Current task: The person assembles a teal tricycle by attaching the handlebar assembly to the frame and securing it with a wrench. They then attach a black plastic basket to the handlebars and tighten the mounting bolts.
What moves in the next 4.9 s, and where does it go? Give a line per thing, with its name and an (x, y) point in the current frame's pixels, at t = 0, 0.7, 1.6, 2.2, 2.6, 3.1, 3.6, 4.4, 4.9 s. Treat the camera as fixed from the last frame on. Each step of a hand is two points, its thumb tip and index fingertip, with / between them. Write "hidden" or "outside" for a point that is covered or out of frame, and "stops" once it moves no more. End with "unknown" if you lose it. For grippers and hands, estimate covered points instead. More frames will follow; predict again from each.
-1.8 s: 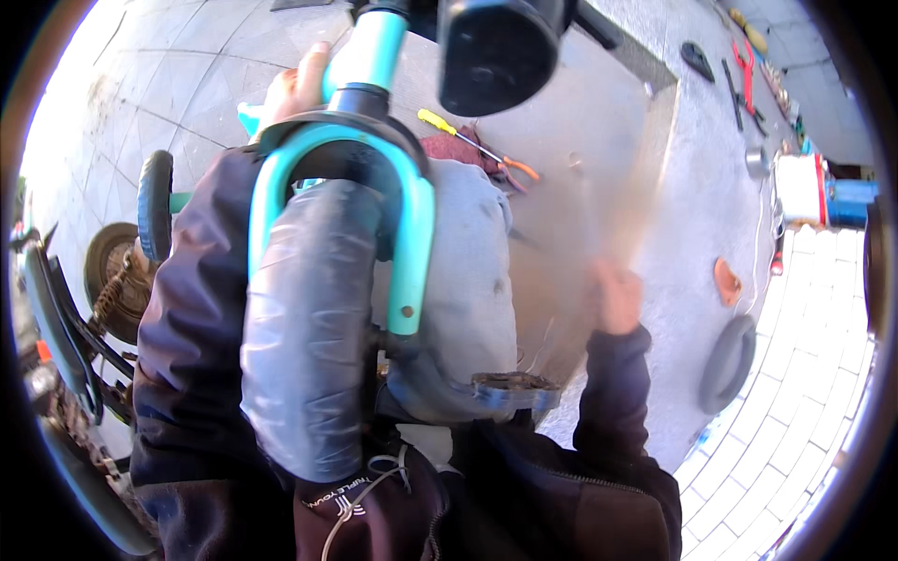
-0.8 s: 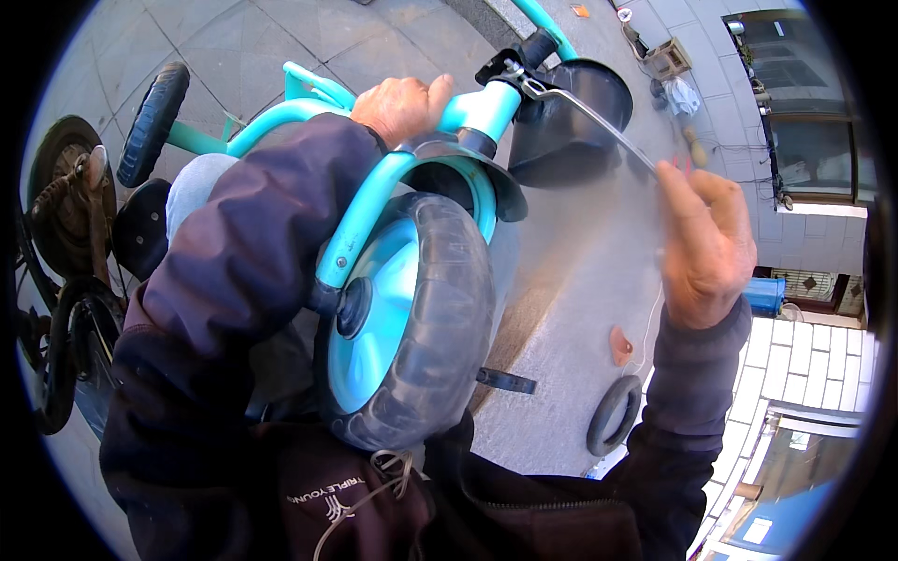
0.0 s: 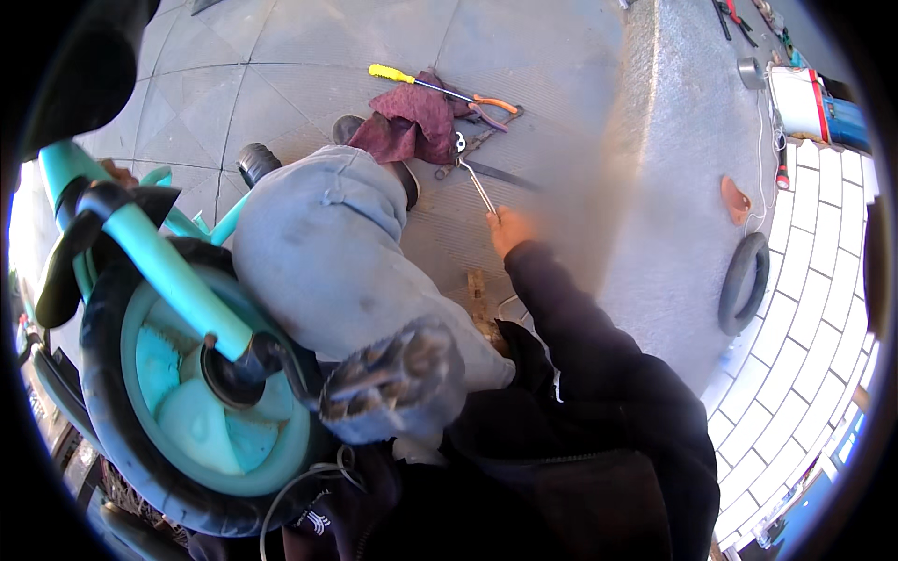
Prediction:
teal tricycle: (126, 245) (103, 281) (183, 200) (316, 143) (310, 162) (331, 186) (361, 166) (351, 169) (343, 172)
long silver wrench: (478, 187) (473, 216) hidden hidden hidden hidden hidden hidden hidden
flat multi-hole wrench: (460, 142) (459, 134) (549, 173) (625, 127) (320, 226) (199, 243) (230, 157) (255, 138) (204, 308)
left hand: (125, 175)/(109, 153) (112, 188)/(95, 161) (159, 148)/(136, 118) (237, 112)/(206, 88) (189, 118)/(240, 105) (213, 120)/(265, 113) (285, 99)/(280, 99) (256, 93)/(291, 118) (236, 95)/(274, 124)
right hand: (486, 214)/(495, 220) (457, 137)/(459, 131) (553, 166)/(556, 174) (698, 195)/(648, 113) (567, 214)/(509, 202) (313, 165)/(344, 148) (314, 103)/(353, 95) (332, 115)/(353, 69) (302, 64)/(330, 278)

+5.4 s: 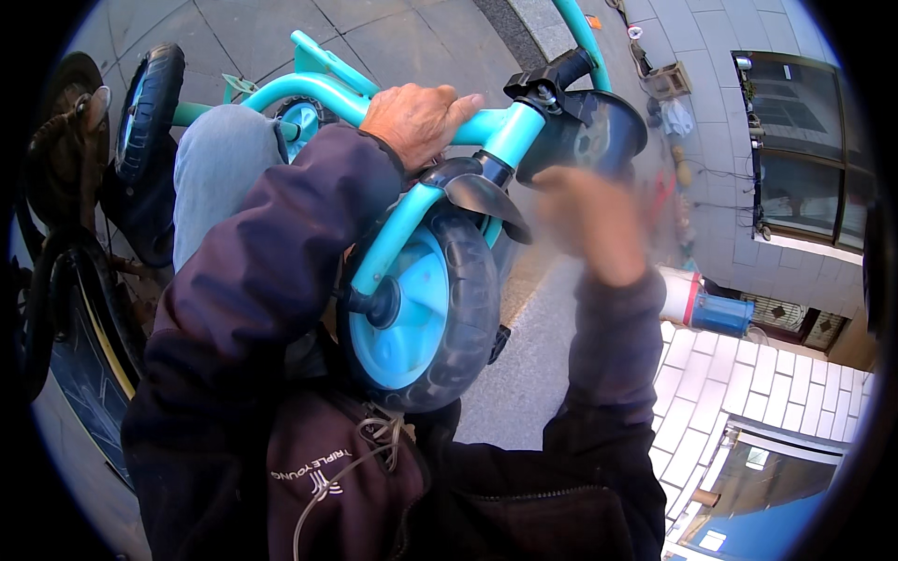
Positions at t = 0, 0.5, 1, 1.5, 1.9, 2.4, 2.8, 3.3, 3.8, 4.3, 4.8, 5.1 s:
teal tricycle: (463, 175) (465, 174) (474, 158) (465, 154) (463, 157) (441, 199) (419, 175) (421, 170) (433, 185) (389, 181) (391, 172) (442, 157)
flat multi-hole wrench: (589, 165) (621, 183) (637, 156) (562, 126) (599, 123) (608, 176) (558, 172) (547, 163) (530, 174) (465, 189) (504, 150) (558, 121)
left hand: (487, 109)/(452, 113) (412, 153)/(422, 126) (414, 133)/(414, 111) (424, 137)/(415, 111) (421, 141)/(412, 116) (411, 191)/(413, 154) (389, 147)/(382, 132) (398, 143)/(396, 128) (411, 159)/(409, 138) (379, 141)/(371, 128) (386, 140)/(399, 115) (421, 148)/(408, 129)
right hand: (568, 169)/(538, 185) (598, 187)/(570, 198) (623, 157)/(602, 161) (552, 130)/(544, 156) (592, 128)/(573, 151) (600, 186)/(576, 190) (563, 162)/(546, 172) (538, 171)/(525, 167) (513, 191)/(508, 185) (458, 211)/(457, 200) (492, 172)/(496, 169) (584, 95)/(558, 105)

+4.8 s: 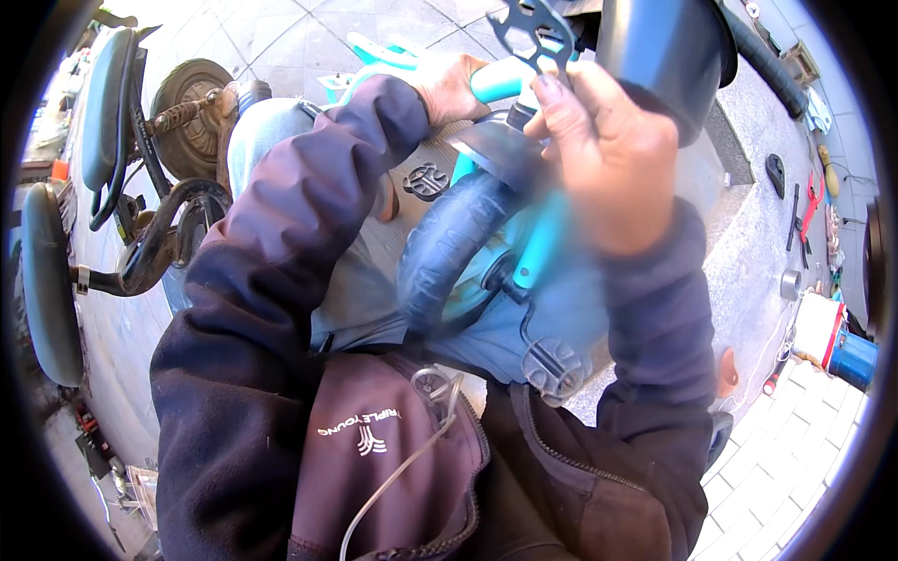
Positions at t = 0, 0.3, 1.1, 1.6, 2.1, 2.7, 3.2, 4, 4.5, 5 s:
teal tricycle: (505, 140) (543, 116) (575, 142) (579, 143) (592, 152) (594, 155) (598, 160) (611, 167) (613, 167) (607, 162)
flat multi-hole wrench: (547, 63) (599, 25) (671, 78) (703, 108) (707, 114) (674, 120) (691, 71) (661, 78) (685, 92) (654, 81)
left hand: (494, 109)/(506, 85) (518, 106)/(507, 92) (537, 119)/(545, 99) outside/(632, 18) (622, 15)/(640, 33) (618, 11)/(641, 41) (632, 18)/(650, 45) (645, 27)/(659, 53) stops
right hand: (538, 87)/(548, 86) outside/(594, 10) (662, 101)/(644, 103) (692, 133)/(671, 145) (694, 141)/(675, 150) (670, 151)/(659, 147) (702, 113)/(707, 68) (669, 104)/(673, 82) (686, 125)/(686, 125) (655, 107)/(665, 120)

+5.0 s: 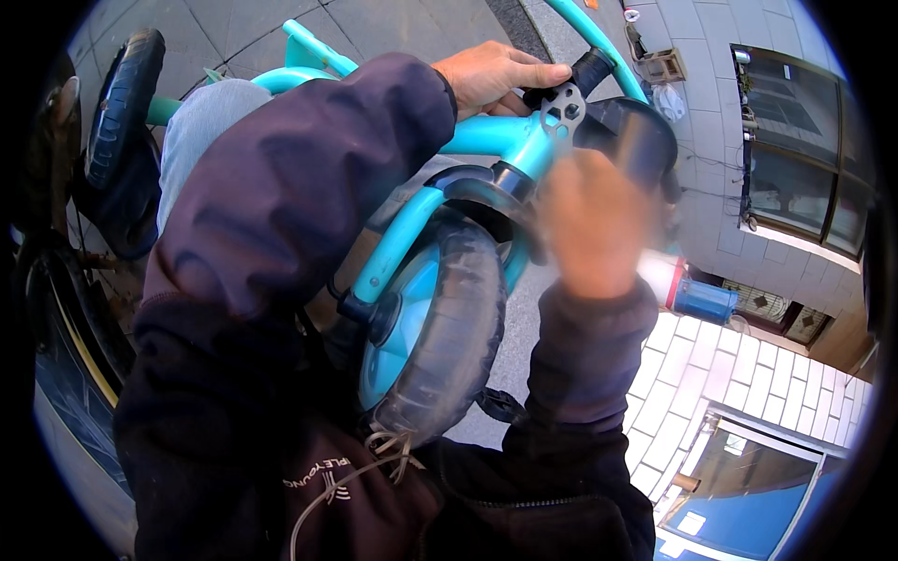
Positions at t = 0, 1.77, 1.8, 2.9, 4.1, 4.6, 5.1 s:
teal tricycle: (488, 189) (468, 184) (469, 184) (483, 178) (478, 180) (476, 179) (466, 178)
flat multi-hole wrench: (563, 133) (654, 235) (652, 237) (636, 188) (643, 187) (648, 193) (638, 200)
left hand: (570, 75)/(556, 87) (578, 68)/(560, 47) (579, 67)/(561, 48) (551, 94)/(540, 47) (550, 88)/(536, 43) (492, 64)/(501, 42) (519, 71)/(519, 55)
right hand: (560, 162)/(562, 167) (623, 260)/(632, 245) (624, 255)/(637, 239) (592, 187)/(631, 179) (606, 186)/(634, 192) (620, 197)/(635, 195) (634, 236)/(653, 202)

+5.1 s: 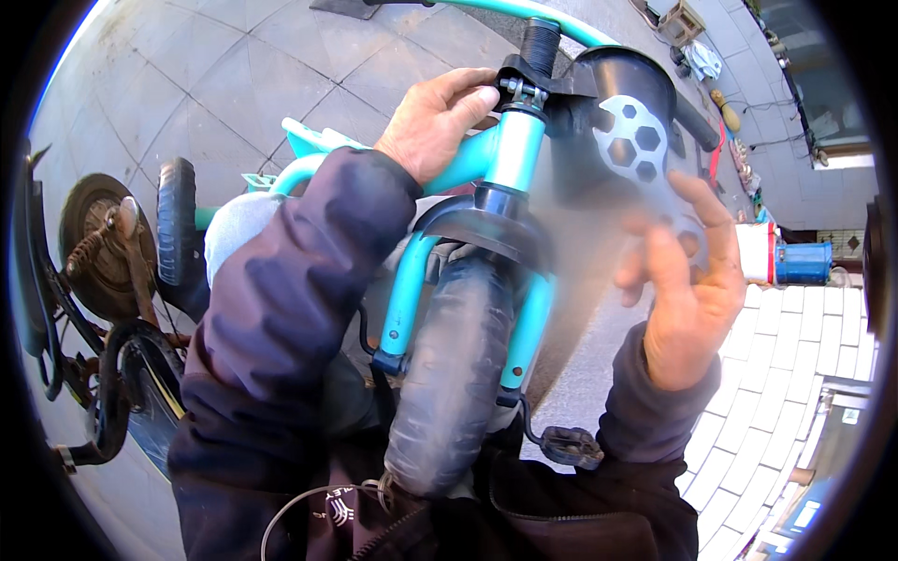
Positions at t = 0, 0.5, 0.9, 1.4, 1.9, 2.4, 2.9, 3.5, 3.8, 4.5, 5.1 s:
teal tricycle: (488, 217) (502, 222) (503, 222) (506, 226) (516, 225) (518, 223) (518, 223) (529, 223) (526, 221) (522, 220) (476, 270)
flat multi-hole wrench: (654, 185) (648, 103) (595, 101) (559, 112) (506, 110) (522, 116) (516, 99) (516, 103) (528, 111) (564, 124) (518, 127)
left hand: (494, 95)/(497, 77) (506, 89)/(524, 91) (509, 90)/(528, 100) (514, 89)/(529, 97) (528, 92)/(540, 97) (533, 90)/(544, 94) (535, 93)/(542, 96) (543, 97)/(548, 101) (543, 96)/(547, 100) (533, 94)/(536, 93) (529, 137)/(541, 165)
right hand: (661, 230)/(673, 180) (706, 114)/(684, 103) (645, 124)/(634, 96) (588, 150)/(574, 115) (537, 114)/(534, 98) (565, 165)/(542, 134) (549, 136)/(554, 129) (558, 151)/(558, 147) (562, 172)/(557, 157) (597, 167)/(598, 131) (522, 218)/(523, 160)

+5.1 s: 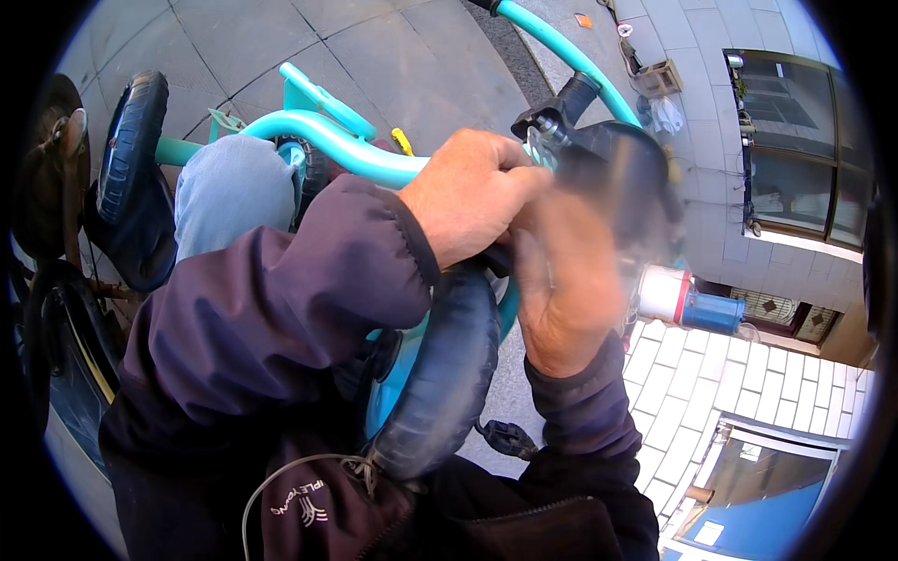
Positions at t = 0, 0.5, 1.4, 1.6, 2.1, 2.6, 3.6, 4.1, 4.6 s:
teal tricycle: (470, 273) (478, 254) (484, 233) (482, 234) (479, 227) (478, 229) (468, 226) (469, 225) (453, 221)
flat multi-hole wrench: (539, 157) (522, 175) (530, 117) (524, 119) (514, 112) stops
left hand: (546, 169)/(540, 192) (527, 148)/(520, 171) (488, 139)/(481, 131) (488, 140)/(486, 131) (489, 128)/(477, 124) (494, 129)/(475, 121) (484, 132)/(476, 119) (487, 132)/(480, 118) (492, 129)/(481, 117)
right hand: (518, 235)/(543, 191) (477, 263)/(522, 196) (486, 268)/(513, 230) (487, 269)/(512, 232) (482, 268)/(508, 232) (477, 268)/(504, 230) (570, 242)/(615, 225) (671, 179)/(692, 178) (647, 168)/(643, 167)

